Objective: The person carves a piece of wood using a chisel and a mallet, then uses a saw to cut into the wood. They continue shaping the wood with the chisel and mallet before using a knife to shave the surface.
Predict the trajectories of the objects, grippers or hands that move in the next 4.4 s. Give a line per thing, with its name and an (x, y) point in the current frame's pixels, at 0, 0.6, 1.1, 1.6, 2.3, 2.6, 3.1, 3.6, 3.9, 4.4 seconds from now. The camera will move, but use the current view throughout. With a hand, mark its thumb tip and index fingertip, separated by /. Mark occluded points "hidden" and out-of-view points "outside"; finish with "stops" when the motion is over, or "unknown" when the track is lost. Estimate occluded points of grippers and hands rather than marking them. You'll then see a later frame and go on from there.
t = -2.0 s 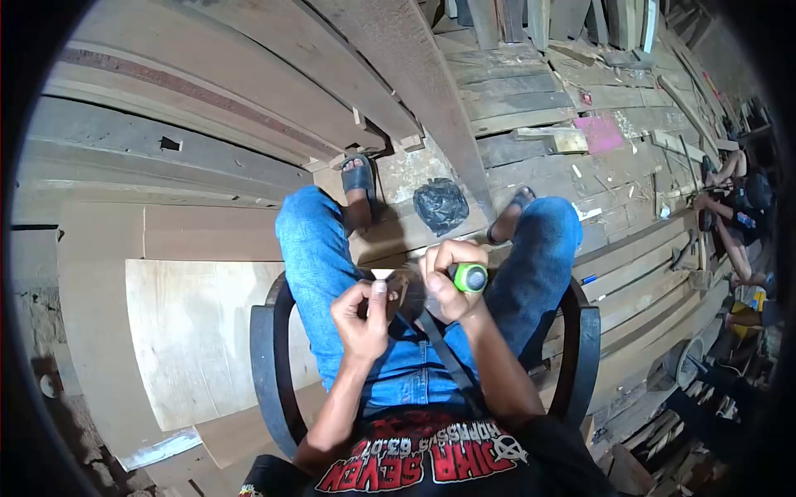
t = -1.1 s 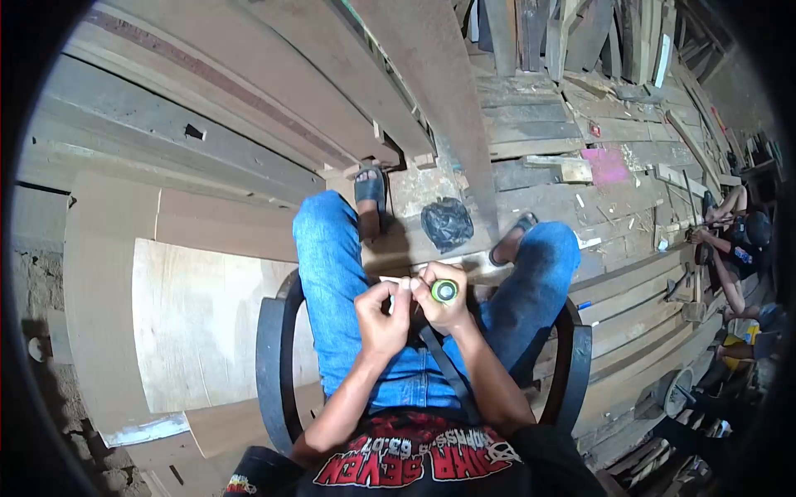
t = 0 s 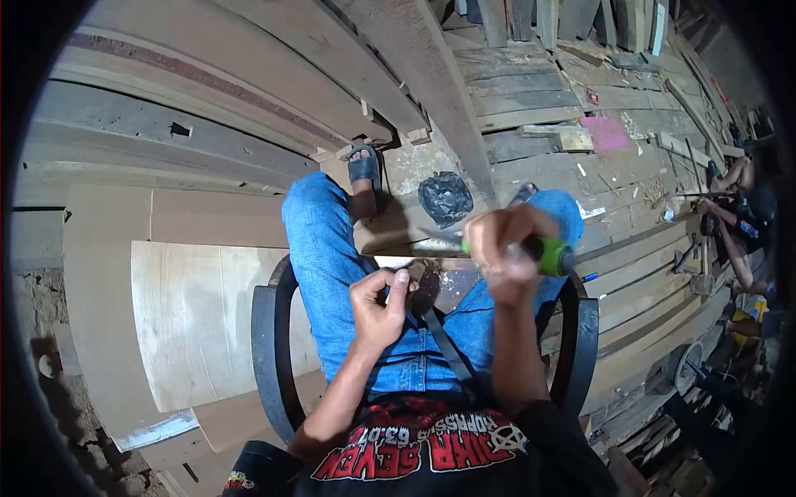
green-handled chisel: (498, 246) (451, 261) (468, 265) (476, 269) (527, 241) (480, 249) (451, 247) (466, 234) (467, 233) (492, 225)
small rectangular wooden block: (400, 285) (401, 295) (405, 293) (403, 300) (390, 294) (370, 277) (368, 275) (376, 276) (372, 276) (379, 282)
left hand: (404, 272)/(404, 292) (408, 281)/(406, 294) (414, 296)/(411, 307) (414, 302)/(412, 313) (373, 277)/(377, 295) (341, 256)/(349, 274) (331, 254)/(342, 273) (341, 257)/(351, 276) (345, 260)/(352, 278) (358, 265)/(352, 276)
right hand: (480, 240)/(492, 249) (425, 258)/(445, 264) (440, 269)/(459, 276) (442, 270)/(459, 277) (537, 217)/(536, 232) (465, 226)/(481, 238) (430, 236)/(452, 244) (439, 228)/(453, 234) (449, 225)/(463, 234) (503, 201)/(502, 216)

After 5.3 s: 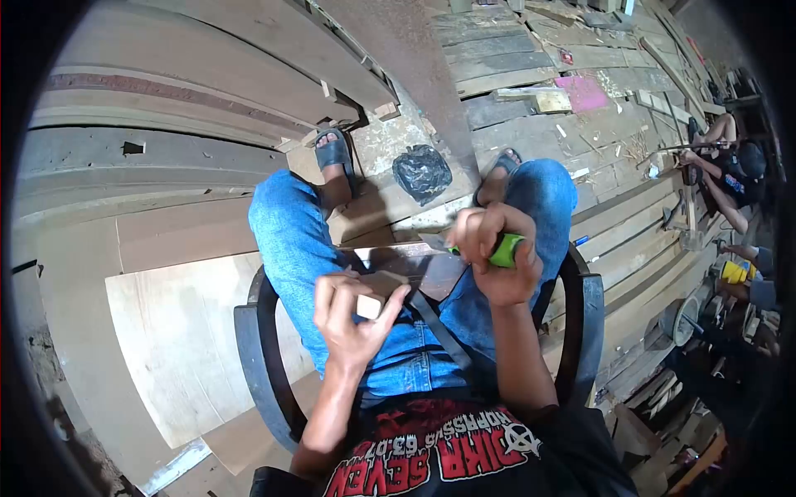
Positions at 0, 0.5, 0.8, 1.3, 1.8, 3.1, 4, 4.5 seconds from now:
green-handled chisel: (478, 248) (485, 243) (498, 243) (496, 232) (475, 240) (460, 240) (450, 241) (423, 250)
small rectangular wooden block: (379, 292) (390, 293) (388, 286) (388, 260) (396, 261) (376, 264) (384, 269) (376, 275)
left hand: (399, 289)/(370, 295) (396, 310)/(374, 287) (380, 304)/(366, 286) (387, 273)/(364, 266) (402, 278)/(377, 264) (382, 274)/(364, 266) (393, 283)/(374, 268) (389, 281)/(371, 273)
right hand: (544, 258)/(484, 251) (532, 231)/(496, 242) (554, 238)/(511, 243) (498, 244)/(505, 238) (476, 228)/(489, 249) (438, 222)/(462, 239) (420, 215)/(440, 232) (395, 245)/(411, 252)

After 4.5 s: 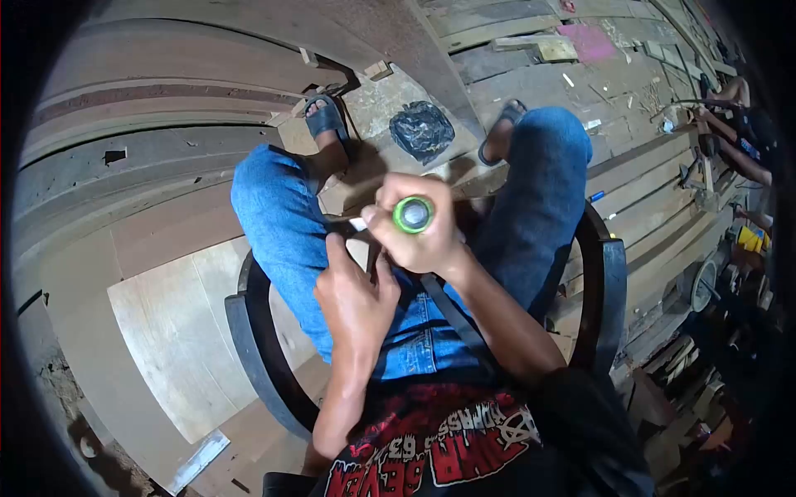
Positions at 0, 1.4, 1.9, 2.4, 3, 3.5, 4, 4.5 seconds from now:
green-handled chisel: (408, 220) (495, 180) (452, 185) (444, 187) (525, 168) (533, 168) (494, 188) (448, 204)
small rectangular wooden block: (362, 251) (364, 226) (377, 220) (374, 226) (374, 228) (373, 230) (369, 234) (362, 231)
left hand: (378, 256)/(356, 249) (368, 238)/(346, 233) (379, 238)/(360, 224) (381, 234)/(360, 222) (380, 242)/(361, 229) (377, 246)/(358, 232) (375, 242)/(357, 234) (373, 245)/(352, 238)
right hand: (374, 218)/(394, 224) (480, 153)/(508, 178) (412, 165)/(435, 182) (406, 166)/(433, 183) (489, 141)/(512, 168) (492, 140)/(506, 161) (429, 180)/(450, 195) (411, 182)/(437, 197)

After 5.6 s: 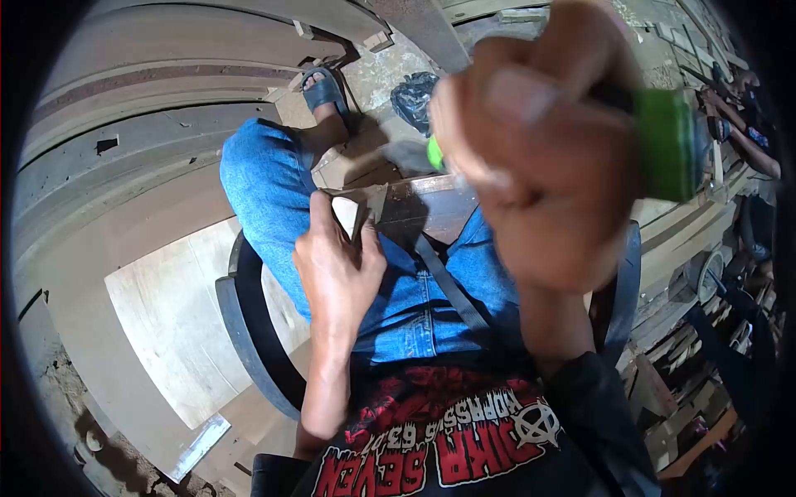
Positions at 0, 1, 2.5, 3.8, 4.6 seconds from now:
green-handled chisel: (541, 147) (532, 121) (517, 151) (523, 206) (495, 182)
small rectangular wooden block: (357, 209) (358, 211) (350, 227) (364, 221) (343, 211)
left hand: (366, 225)/(345, 219) (364, 223)/(345, 216) (345, 240)/(328, 241) (317, 253)/(341, 227) (337, 207)/(379, 202)
right hand: (432, 134)/(481, 157) (466, 104)/(508, 135) (505, 129)/(531, 152) (688, 219)/(620, 203) (647, 139)/(594, 164)

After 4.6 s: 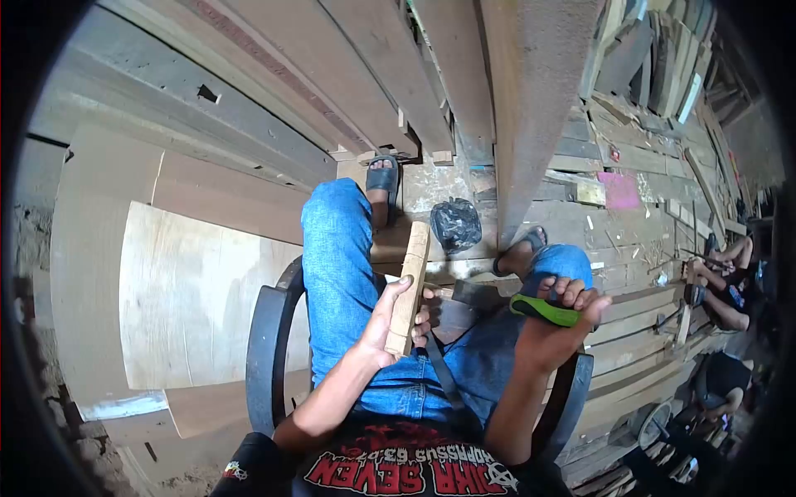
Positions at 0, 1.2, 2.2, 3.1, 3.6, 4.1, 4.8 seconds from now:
green-handled chisel: (522, 304) (474, 272) (473, 278) (477, 288) (480, 288) (491, 283) (492, 284)
small rectangular wooden block: (408, 288) (416, 309) (432, 300) (439, 281) (438, 281) (448, 280) (463, 269)
left hand: (408, 283)/(433, 293) (398, 286)/(447, 295) (430, 292)/(439, 278) (430, 292)/(428, 263) (429, 295)/(425, 264) (441, 298)/(432, 251) (436, 301)/(423, 280)
right hand: (607, 298)/(577, 307) (439, 257)/(444, 240) (436, 281)/(446, 237) (435, 295)/(451, 268) (439, 292)/(449, 262) (456, 283)/(464, 259) (523, 248)/(511, 235)

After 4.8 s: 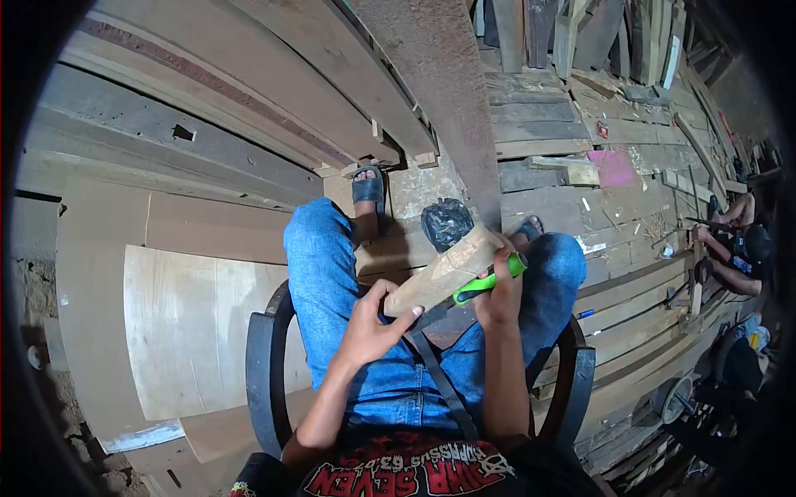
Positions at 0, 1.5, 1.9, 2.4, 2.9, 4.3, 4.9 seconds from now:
green-handled chisel: (474, 288) (457, 372) (464, 311) (443, 302) (431, 298) (434, 299) (429, 292)
small rectangular wooden block: (442, 276) (408, 292) (422, 251) (427, 244) (413, 250) (407, 259) (406, 262)
left hand: (418, 312)/(404, 292) (401, 302)/(419, 300) (409, 233)/(437, 253) (412, 237)/(436, 242) (401, 240)/(425, 244) (392, 243)/(417, 248) (393, 246)/(417, 253)
right hand: (501, 247)/(488, 234) (441, 354)/(444, 347) (454, 320)/(465, 286) (435, 313)/(439, 282) (427, 300)/(429, 274) (428, 299)/(429, 270) (426, 292)/(427, 264)

